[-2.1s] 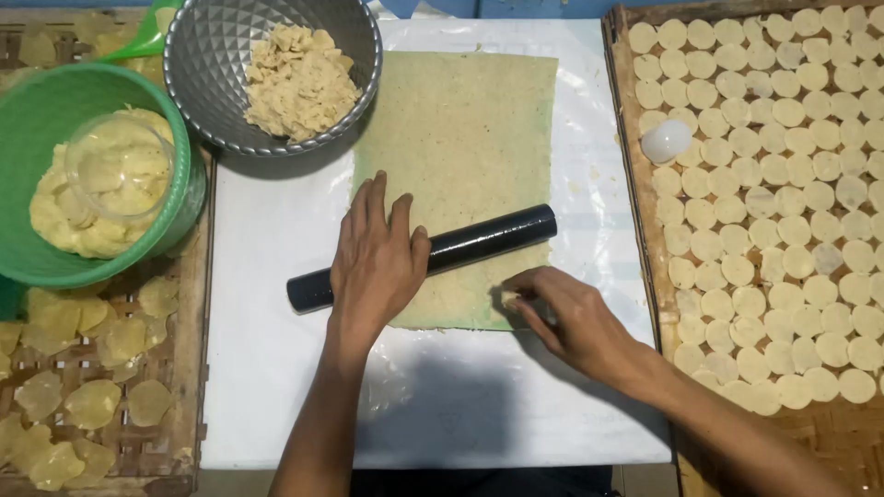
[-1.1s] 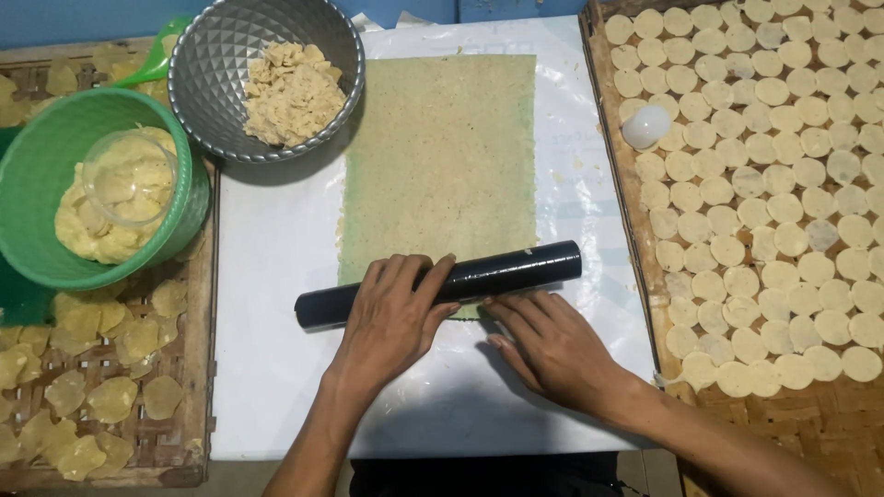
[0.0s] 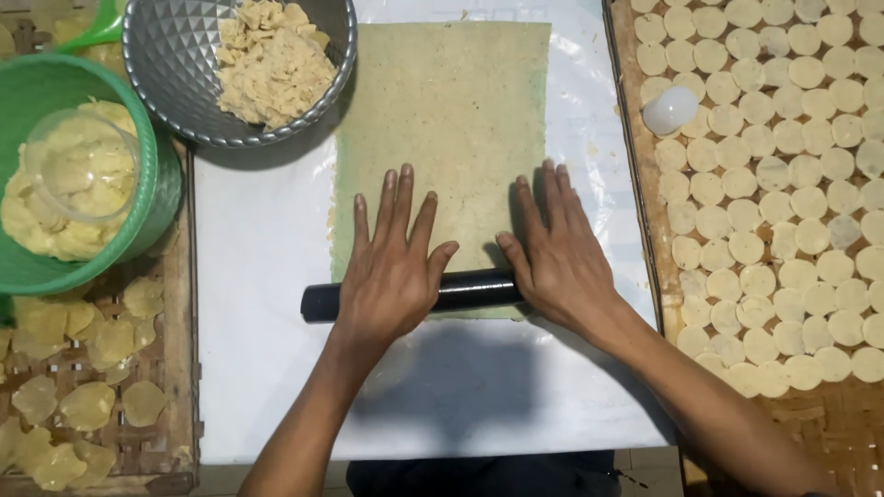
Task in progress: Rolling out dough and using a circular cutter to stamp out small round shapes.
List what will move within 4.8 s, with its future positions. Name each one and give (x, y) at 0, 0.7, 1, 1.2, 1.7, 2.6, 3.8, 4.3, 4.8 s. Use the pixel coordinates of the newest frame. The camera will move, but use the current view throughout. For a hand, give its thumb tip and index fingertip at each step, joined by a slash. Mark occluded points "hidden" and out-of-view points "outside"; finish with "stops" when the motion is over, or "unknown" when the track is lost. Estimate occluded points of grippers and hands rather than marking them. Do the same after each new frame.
black rolling pin: (442, 291) (454, 356) (441, 365) (445, 360) (454, 272) (459, 304) (439, 381) (420, 381) (413, 382)
small dough scrap: hidden (480, 313) (480, 313) (480, 313) (480, 313) (480, 313) (480, 313) (480, 313) (454, 382)
left hand: (462, 245)/(435, 196) (428, 370)/(446, 341) (448, 379)/(456, 368) (435, 365)/(449, 354) (481, 286)/(460, 236) (481, 314)/(458, 262) (412, 404)/(421, 374) (406, 402)/(395, 369) (407, 399)/(395, 358)
right hand: (498, 237)/(520, 181) (530, 377)/(534, 331) (526, 379)/(523, 335) (543, 342)/(539, 306) (529, 239)/(531, 211) (532, 304)/(542, 252) (526, 334)/(514, 306) (487, 301)/(475, 307) (457, 380)/(453, 371)

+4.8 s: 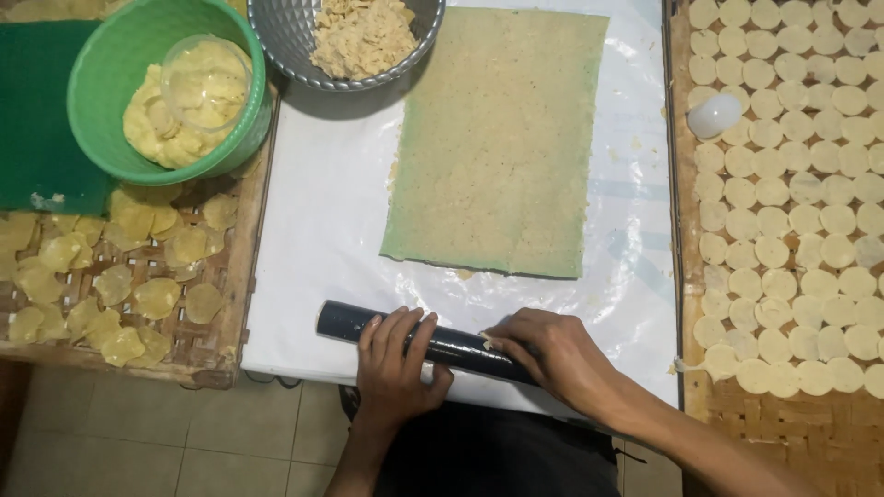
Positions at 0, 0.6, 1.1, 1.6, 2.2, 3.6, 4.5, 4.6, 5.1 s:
black rolling pin: (445, 348) (445, 349) (328, 261) (296, 212) (289, 205) stops
small white round cutter: (714, 116) (714, 116) (714, 116) (714, 116) (661, 56) (461, 127) (434, 139) (433, 133) (465, 132)
green sheet with rolled dough: (496, 142) (496, 142) (496, 142) (496, 142) (496, 142) (531, 243) (536, 248) stops
small dough scrap: (490, 341) (440, 243) hidden hidden hidden hidden hidden hidden hidden
left hand: (438, 360)/(434, 318) (422, 359)/(433, 327) (332, 307)/(294, 288) (344, 212)/(317, 190) (420, 115)/(398, 91) (407, 131)/(434, 127) stops
right hand: (493, 342)/(487, 336) (453, 239)/(449, 233) (378, 29)/(367, 22) (571, 76)/(592, 38) (632, 59)/(674, 50) (450, 151)/(464, 106) (430, 149)/(451, 134) (427, 146)/(451, 130) (462, 149)/(477, 116)

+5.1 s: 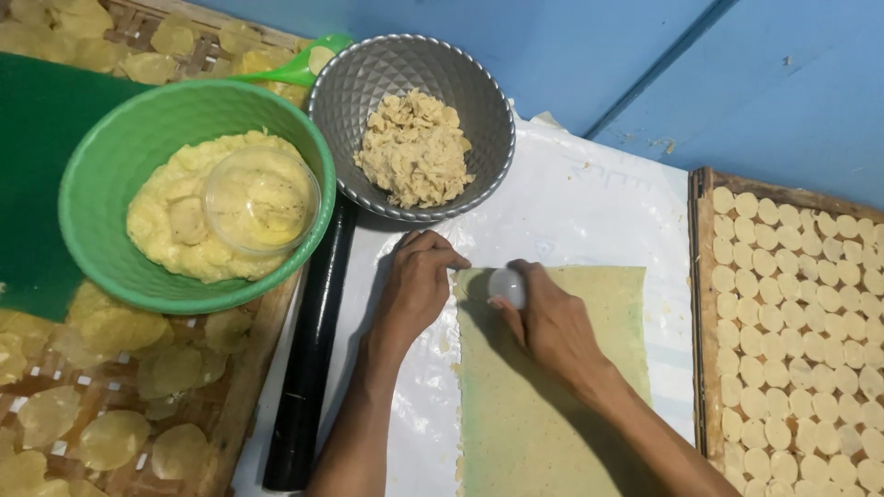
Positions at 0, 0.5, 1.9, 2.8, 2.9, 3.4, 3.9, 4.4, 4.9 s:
small white round cutter: (507, 286) (508, 285) (535, 287) (544, 289) (574, 291) (563, 286) (562, 281) (602, 298) (597, 292)
right hand: (500, 300)/(514, 267) (494, 300)/(511, 269) (522, 303)/(539, 271) (532, 301)/(538, 274) (561, 303)/(571, 271) (551, 299)/(565, 274) (549, 297)/(560, 275) (590, 307)/(603, 280) (581, 298)/(597, 278)

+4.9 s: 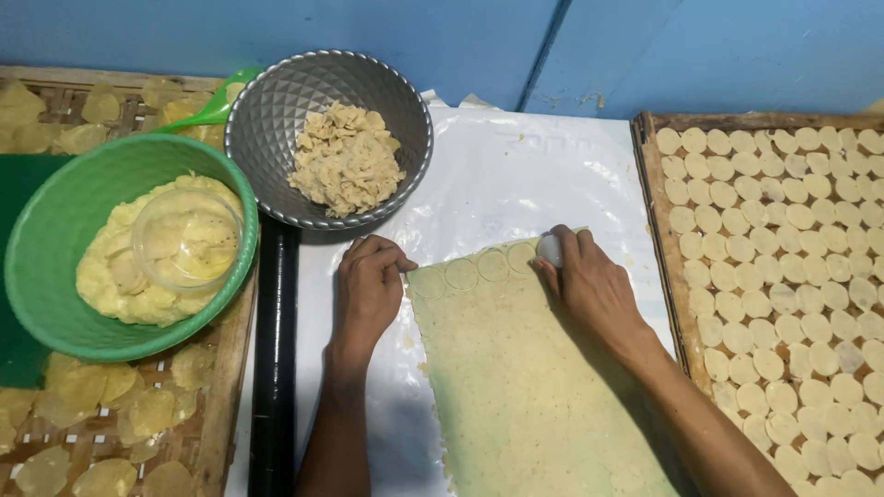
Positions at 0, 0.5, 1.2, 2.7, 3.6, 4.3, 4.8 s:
small white round cutter: (552, 250) (548, 240) (599, 250) (662, 323) (663, 312) (476, 307) (470, 302)
left hand: (388, 261)/(413, 273) (389, 262)/(413, 273) (391, 264)/(418, 274) (408, 262)/(423, 254) (451, 269)/(453, 277) (435, 254)/(442, 247) (436, 266)/(455, 254)
right hand: (537, 260)/(553, 237) (535, 251)/(547, 241) (581, 264)/(599, 238) (650, 315)/(676, 316) (665, 298)/(654, 311) (461, 321)/(486, 298) (459, 317)/(482, 293)

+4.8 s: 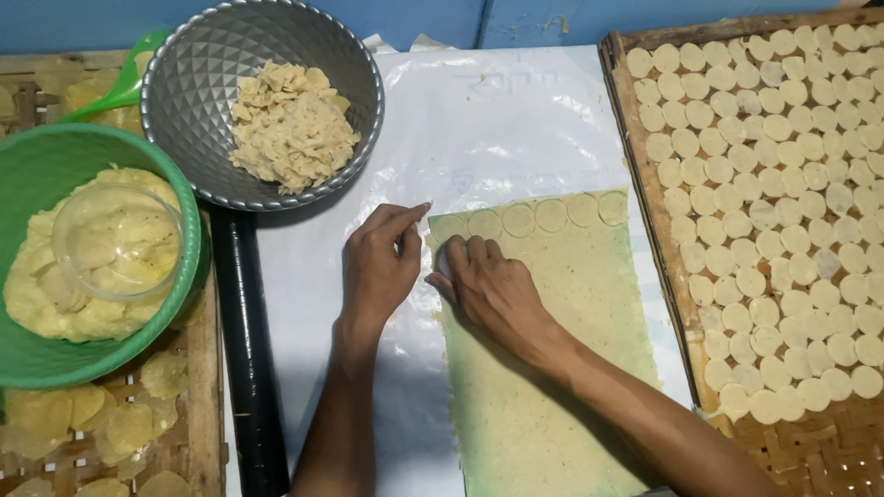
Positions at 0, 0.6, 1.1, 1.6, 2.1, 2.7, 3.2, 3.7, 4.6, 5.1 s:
small white round cutter: (450, 260) (452, 259) (489, 254) (485, 251) (487, 252) (524, 252) (521, 250) (518, 251) (543, 241) (540, 235)
left hand: (408, 226)/(428, 210) (410, 229)/(431, 216) (408, 227)/(432, 216) (407, 230)/(430, 219) (409, 231)/(432, 221) (408, 229)/(430, 221) (407, 231)/(430, 224) (421, 223)/(426, 222) (411, 217)/(411, 229) (412, 217)/(413, 229)
right hand: (440, 277)/(462, 248) (440, 276)/(456, 245) (478, 271)/(495, 239) (473, 268)/(490, 242) (478, 270)/(490, 244) (515, 265)/(527, 233) (510, 267)/(521, 240) (507, 263)/(517, 237) (531, 254)/(544, 226) (522, 253)/(537, 232)

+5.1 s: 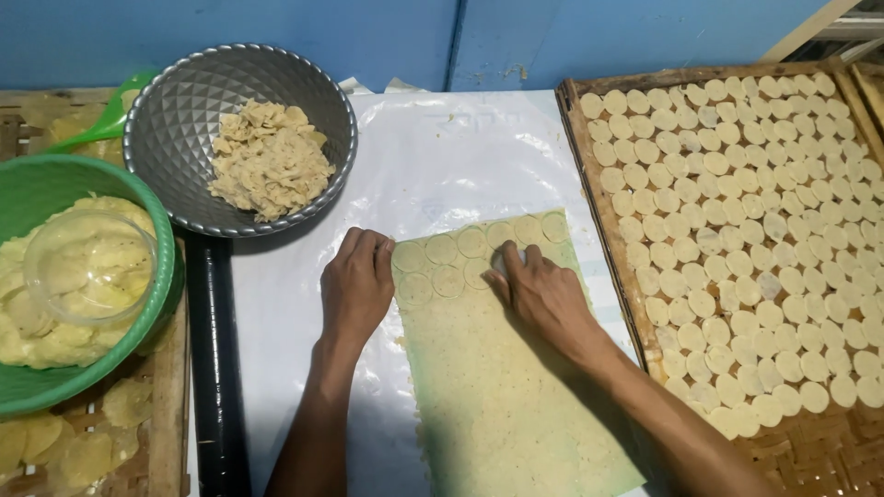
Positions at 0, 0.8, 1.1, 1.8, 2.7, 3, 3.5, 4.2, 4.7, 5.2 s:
small white round cutter: (506, 260) (545, 259) (538, 260) (535, 255) (566, 250) (564, 252) (599, 263) (591, 228) (567, 254) (560, 250)
right hand: (490, 277)/(504, 257) (537, 278)/(546, 249) (525, 269)/(537, 251) (524, 262)/(535, 248) (558, 264)/(569, 240) (551, 258)/(564, 252) (579, 269)/(599, 260) (579, 225)/(589, 226) (559, 268)/(570, 241) (547, 262)/(567, 252)

